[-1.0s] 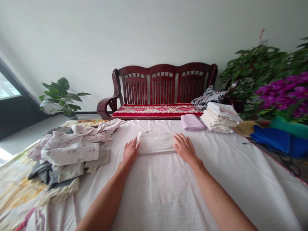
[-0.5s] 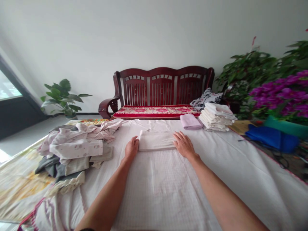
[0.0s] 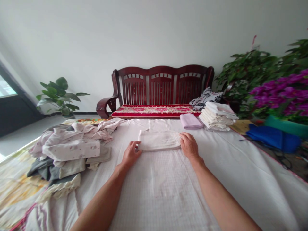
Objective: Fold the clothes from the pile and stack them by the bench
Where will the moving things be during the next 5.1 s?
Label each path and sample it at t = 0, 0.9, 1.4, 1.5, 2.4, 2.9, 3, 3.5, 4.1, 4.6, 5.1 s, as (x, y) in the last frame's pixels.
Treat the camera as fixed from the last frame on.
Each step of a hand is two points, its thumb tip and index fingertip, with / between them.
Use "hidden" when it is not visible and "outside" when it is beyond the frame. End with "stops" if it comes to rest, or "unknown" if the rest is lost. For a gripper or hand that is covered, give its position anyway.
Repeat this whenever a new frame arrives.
plain white folded garment: (160, 141) (161, 140) (161, 140) (161, 139) (159, 140) (160, 140) (159, 140) (166, 137) (171, 135) stops
left hand: (140, 150)/(141, 143) (142, 151)/(147, 146) (142, 151)/(146, 149) (144, 149)/(146, 148) (142, 145)/(142, 137) (146, 138)/(144, 139) (148, 138)/(146, 140) (165, 131)/(162, 128) (168, 133)/(169, 129) (174, 142)/(172, 134) (169, 139)/(164, 131)
right hand: (182, 138)/(179, 135) (183, 136)/(184, 138) (184, 137)/(185, 138) (186, 137)/(185, 136) (175, 138)/(174, 131) (161, 140)/(160, 134) (160, 141)/(159, 135) (168, 133)/(165, 131) (174, 134)/(172, 131) (180, 137)/(179, 130) (179, 138)/(185, 134)

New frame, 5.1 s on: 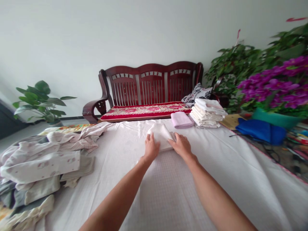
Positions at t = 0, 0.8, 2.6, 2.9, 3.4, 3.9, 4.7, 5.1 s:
plain white folded garment: (162, 137) (147, 141) (169, 114) (180, 112) (180, 113) stops
left hand: (158, 142)/(152, 133) (138, 144)/(135, 136) (140, 136)/(137, 133) (143, 138)/(140, 134) (144, 139)/(141, 134) (144, 139)/(141, 134) (145, 139)/(143, 135) (145, 141)/(145, 136)
right hand: (169, 139)/(175, 134) (155, 142)/(159, 134) (176, 111)/(177, 111) (186, 109)/(188, 109) unknown

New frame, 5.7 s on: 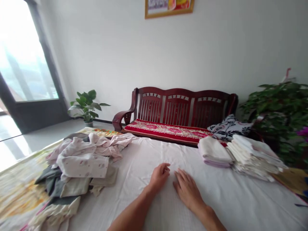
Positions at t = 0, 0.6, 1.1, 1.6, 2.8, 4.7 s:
white pajama pants with pink print: (83, 162) (83, 162) (92, 161) (94, 157) (153, 186) (153, 179)
left hand: (167, 172)/(170, 165) (138, 158)/(141, 152) (80, 145)/(68, 140) (93, 144)/(89, 137) (138, 169)/(141, 166) (139, 173)/(140, 169)
right hand: (175, 181)/(173, 172) (176, 182)/(174, 173) (176, 182)/(174, 173) (177, 183)/(174, 173) (178, 183)/(174, 174) (180, 190)/(175, 177)

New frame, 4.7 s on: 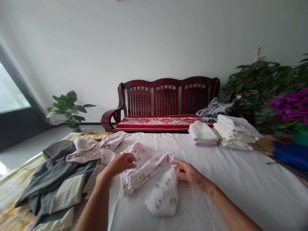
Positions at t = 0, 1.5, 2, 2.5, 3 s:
white pajama pants with pink print: (152, 170) (177, 170) (187, 181) (200, 184) (201, 179)
left hand: (135, 168)/(136, 165) (147, 153)/(149, 150) (156, 158)/(157, 161) (181, 163)/(185, 160) (160, 149)/(160, 146)
right hand: (176, 176)/(170, 165) (199, 158)/(189, 155) (226, 166)/(222, 164) unknown

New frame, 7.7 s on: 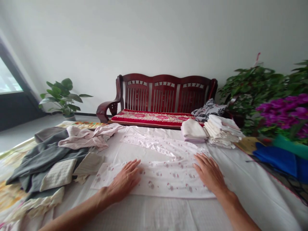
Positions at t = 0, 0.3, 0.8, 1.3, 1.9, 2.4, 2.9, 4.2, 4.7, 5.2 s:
white pajama pants with pink print: (171, 168) (173, 166) (172, 166) (173, 165) (174, 166) (169, 167) (168, 167) (183, 167) (185, 165) (185, 163)
left hand: (140, 179)/(146, 169) (172, 182)/(173, 165) (170, 159)/(169, 160) (169, 154)/(168, 155) (173, 185)/(172, 166) (130, 176)/(133, 162) (144, 176)/(148, 163) (179, 169)/(182, 157) (185, 167)/(186, 160) (185, 168)/(186, 162)
right hand: (195, 164)/(192, 156) (183, 169)/(178, 165) (181, 176)/(175, 174) (180, 178)/(176, 180) (183, 171)/(178, 166) (185, 170)/(181, 163) (196, 164)/(192, 156) (211, 149)/(207, 148) (202, 145)/(202, 147) (200, 143)/(199, 143)

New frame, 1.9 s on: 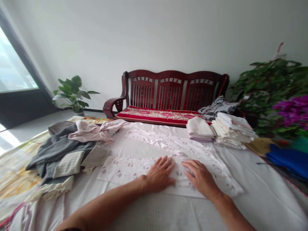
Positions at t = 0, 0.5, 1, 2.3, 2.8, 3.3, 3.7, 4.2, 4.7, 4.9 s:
white pajama pants with pink print: (177, 164) (172, 164) (171, 164) (187, 166) (189, 163) (189, 162) (188, 162) (172, 164) (168, 163) (168, 162)
left hand: (175, 182)/(176, 164) (134, 170)/(136, 157) (146, 171)/(151, 159) (182, 167)/(186, 155) (189, 166)/(190, 159) (189, 166)/(190, 160) (188, 166)/(189, 159) (165, 150)/(169, 146) (139, 142)/(143, 141) (138, 140)/(141, 140)
right hand: (187, 170)/(182, 164) (189, 169)/(185, 161) (200, 163)/(196, 155) (217, 149)/(213, 147) (208, 144)/(208, 146) (206, 142)/(205, 142) (196, 148)/(198, 143) (181, 155)/(179, 155) (177, 153)/(176, 155) (177, 152)/(176, 155)

